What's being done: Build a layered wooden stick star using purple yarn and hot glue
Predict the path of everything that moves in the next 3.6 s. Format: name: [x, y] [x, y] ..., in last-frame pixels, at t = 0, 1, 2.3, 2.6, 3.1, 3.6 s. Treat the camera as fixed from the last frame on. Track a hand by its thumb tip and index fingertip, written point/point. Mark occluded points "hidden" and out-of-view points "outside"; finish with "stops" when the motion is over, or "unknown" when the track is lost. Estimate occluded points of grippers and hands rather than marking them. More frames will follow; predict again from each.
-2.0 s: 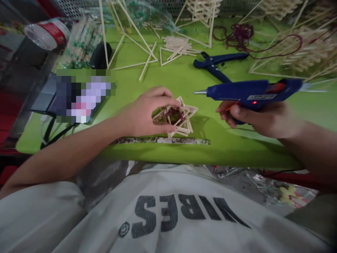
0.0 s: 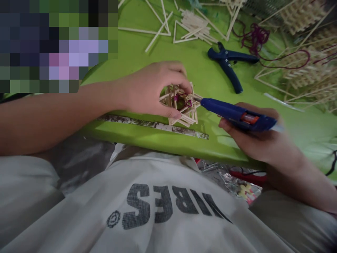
right hand: [217, 130]/[227, 127] [224, 129]/[240, 132] [221, 126]/[247, 130] [220, 125]/[251, 132] [223, 124]/[246, 128] [224, 127]/[242, 131]

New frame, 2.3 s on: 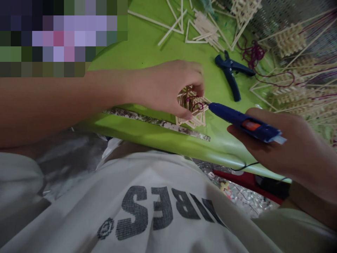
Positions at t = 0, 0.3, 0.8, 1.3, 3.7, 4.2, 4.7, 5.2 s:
blue hot glue gun: [243, 123] [244, 122] [245, 122] [249, 126] hidden [235, 129] stops

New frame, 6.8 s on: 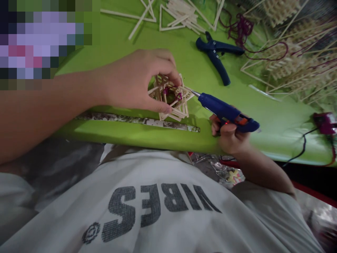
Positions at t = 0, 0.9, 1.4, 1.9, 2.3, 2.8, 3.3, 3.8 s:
blue hot glue gun: hidden [268, 94] [244, 107] [237, 113] [222, 117] [219, 118] [220, 121] [216, 124]
left hand: [179, 110]/[177, 88] [174, 111]/[176, 87] [170, 114]/[178, 79] [171, 108]/[173, 76] [165, 103]/[172, 78] [166, 102]/[176, 82] [170, 106]/[174, 82] [168, 106]/[174, 81]

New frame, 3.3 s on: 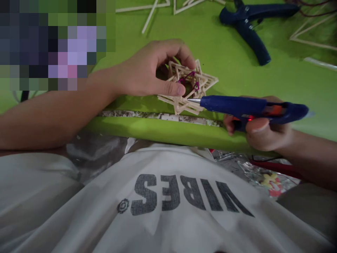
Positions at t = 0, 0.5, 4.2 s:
blue hot glue gun: [251, 110] [245, 114] [247, 114]
right hand: [244, 132]/[227, 124] [239, 133]/[230, 129] [232, 132]/[229, 128]

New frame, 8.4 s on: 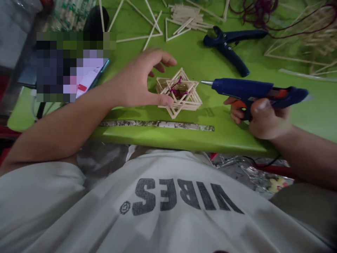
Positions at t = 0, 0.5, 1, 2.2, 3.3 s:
blue hot glue gun: [254, 94] [242, 95] [238, 96] stops
left hand: [170, 104]/[175, 66] [180, 105]/[181, 77] unknown
right hand: [257, 102]/[232, 99] [240, 105]/[221, 102] [237, 104]/[220, 103] [235, 103]/[225, 109] [235, 103]/[228, 115]

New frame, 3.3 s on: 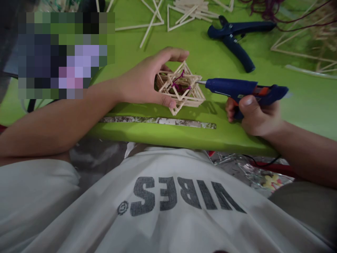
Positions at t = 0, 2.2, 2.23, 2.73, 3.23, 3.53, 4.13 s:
blue hot glue gun: [243, 91] [244, 91] [244, 91] [244, 90] [283, 73] [296, 77] [248, 97]
right hand: [241, 99]/[232, 112] [241, 100]/[239, 108] [240, 100]/[238, 109] [242, 98]/[226, 102] [311, 83]/[244, 93] outside/[246, 102] [251, 108]/[223, 106]

